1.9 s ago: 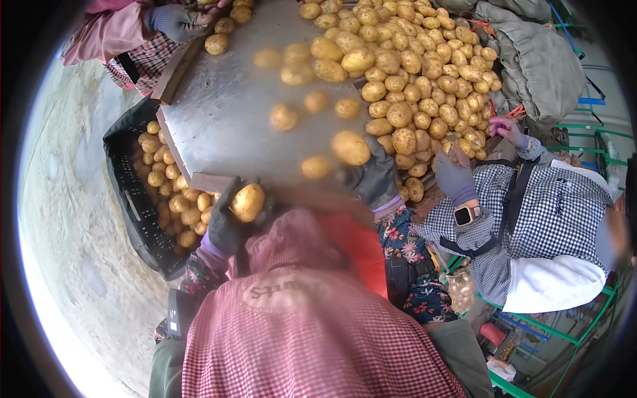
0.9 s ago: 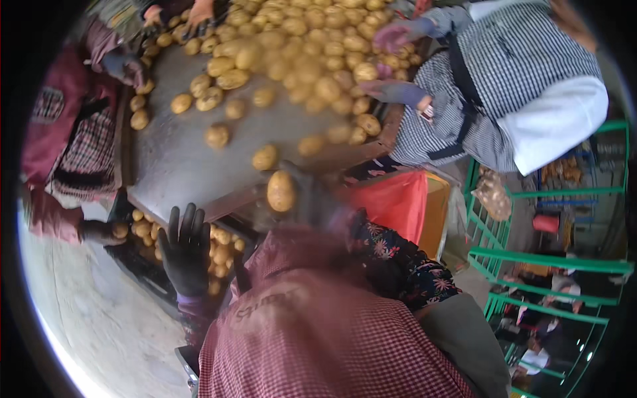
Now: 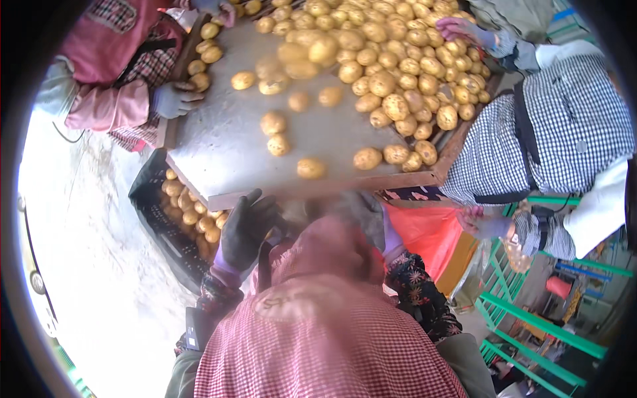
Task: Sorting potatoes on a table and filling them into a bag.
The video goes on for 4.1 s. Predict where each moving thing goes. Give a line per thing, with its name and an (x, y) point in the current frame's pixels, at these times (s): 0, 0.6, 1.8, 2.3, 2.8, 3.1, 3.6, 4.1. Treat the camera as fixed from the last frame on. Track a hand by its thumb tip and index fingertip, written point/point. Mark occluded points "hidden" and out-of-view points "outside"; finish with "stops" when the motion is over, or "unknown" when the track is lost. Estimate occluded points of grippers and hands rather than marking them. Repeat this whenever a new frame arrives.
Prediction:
round yellow potato: (330, 97) (330, 97) (330, 97) (330, 97) (295, 114) (313, 131) (251, 187) hidden
large long potato: (367, 102) (367, 102) (367, 102) (367, 102) (367, 102) (367, 102) (333, 105) (297, 140)
left hand: (251, 207)/(266, 193) (243, 220)/(239, 201) (314, 198)/(320, 173) (274, 197)/(276, 179) (271, 205)/(259, 180) (283, 174)/(281, 152) (263, 196)/(247, 171) (189, 231)/(186, 227)
right hand: (349, 205)/(351, 190) (293, 147)/(294, 126) (469, 261)/(467, 259) (315, 159)/(310, 137) (300, 106)/(289, 104) (323, 124)/(305, 118) (332, 99)/(331, 91) (306, 134)/(290, 125)

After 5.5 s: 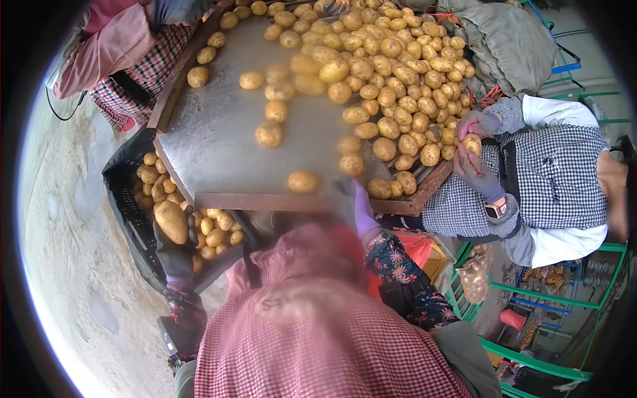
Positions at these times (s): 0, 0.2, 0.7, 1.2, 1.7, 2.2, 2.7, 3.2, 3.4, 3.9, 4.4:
large long potato: (171, 221) (170, 250) hidden hidden hidden hidden hidden hidden hidden hidden hidden
yellow potato: (303, 181) (303, 181) (303, 181) (310, 178) (302, 179) (297, 194) (408, 275) hidden hidden hidden hidden
yellow potato: hidden hidden hidden hidden (307, 139) (307, 139) (307, 139) (307, 139) (307, 139) (307, 139) (319, 144)
left hand: (180, 223)/(171, 208) (179, 260)/(172, 250) (270, 207)/(278, 198) (309, 196)/(319, 179) (281, 187)/(307, 171) (305, 212)/(313, 177) (318, 184)/(332, 199) (285, 174)/(303, 185) (257, 175)/(278, 180) (221, 193)/(243, 187) (250, 183)/(268, 173)
right hand: (338, 177)/(330, 173) (364, 173)/(354, 169) (362, 146)/(344, 149) (328, 179)/(329, 154) (335, 170)/(328, 150) (308, 194)/(304, 164) (418, 275)/(417, 269) (384, 244)/(391, 233) (351, 207)/(357, 191) (316, 164)/(320, 144) (329, 136)/(310, 127)

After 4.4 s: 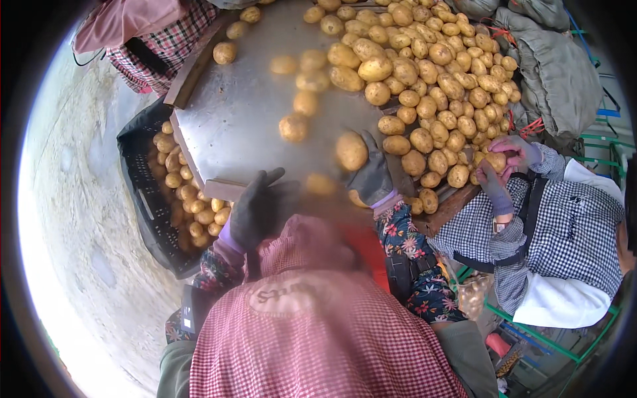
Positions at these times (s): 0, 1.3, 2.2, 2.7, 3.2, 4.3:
oblong yellow potato: (396, 145) (379, 128) (314, 189) (288, 182) (178, 222) hidden
small yellow potato: hidden hidden (391, 155) (391, 155) (385, 153) (315, 189)
left hand: (268, 180)/(290, 169) (193, 221)/(190, 209) (316, 207)/(301, 165) (276, 172)/(299, 162) (186, 227)/(176, 213) (330, 200)/(326, 165)
right hand: (363, 144)/(344, 128) (393, 124)/(381, 118) (330, 195)/(324, 162) (369, 175)/(354, 172) (393, 176)/(395, 152) (340, 188)/(336, 168)

